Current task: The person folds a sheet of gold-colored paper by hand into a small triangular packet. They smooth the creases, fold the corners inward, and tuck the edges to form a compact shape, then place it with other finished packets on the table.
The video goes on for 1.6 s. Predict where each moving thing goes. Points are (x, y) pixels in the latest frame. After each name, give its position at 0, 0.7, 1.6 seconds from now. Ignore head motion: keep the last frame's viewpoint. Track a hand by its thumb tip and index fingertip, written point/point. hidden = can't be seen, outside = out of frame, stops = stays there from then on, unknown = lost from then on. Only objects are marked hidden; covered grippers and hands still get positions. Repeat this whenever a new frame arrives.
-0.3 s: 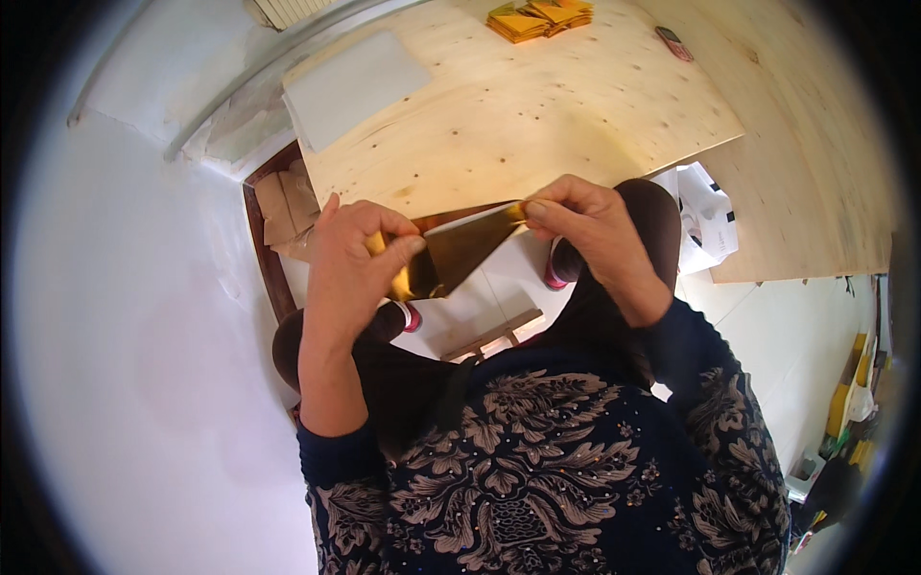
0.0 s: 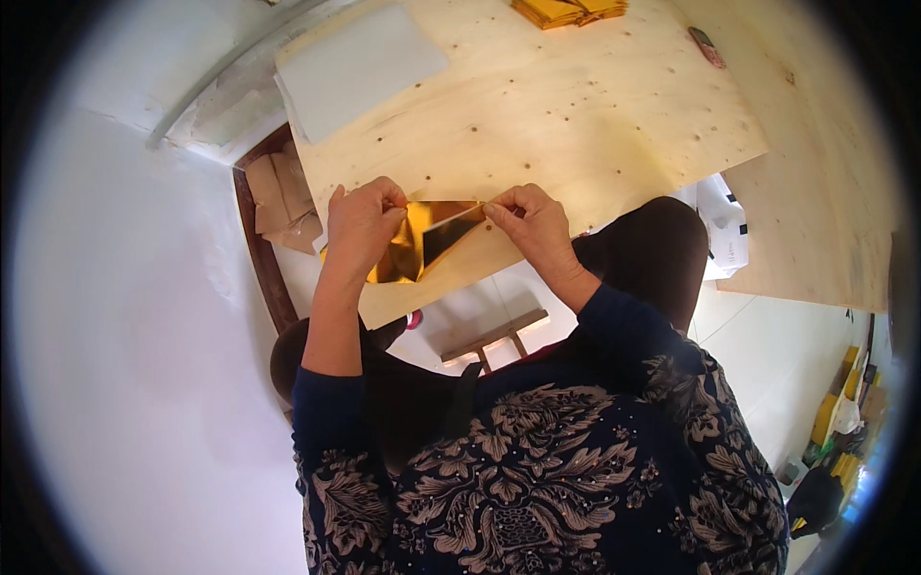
left hand: (399, 212)/(397, 209) (459, 266)/(423, 230) (445, 241)/(430, 235)
right hand: (489, 209)/(497, 211) (499, 213)/(506, 216) (508, 220)/(523, 222)

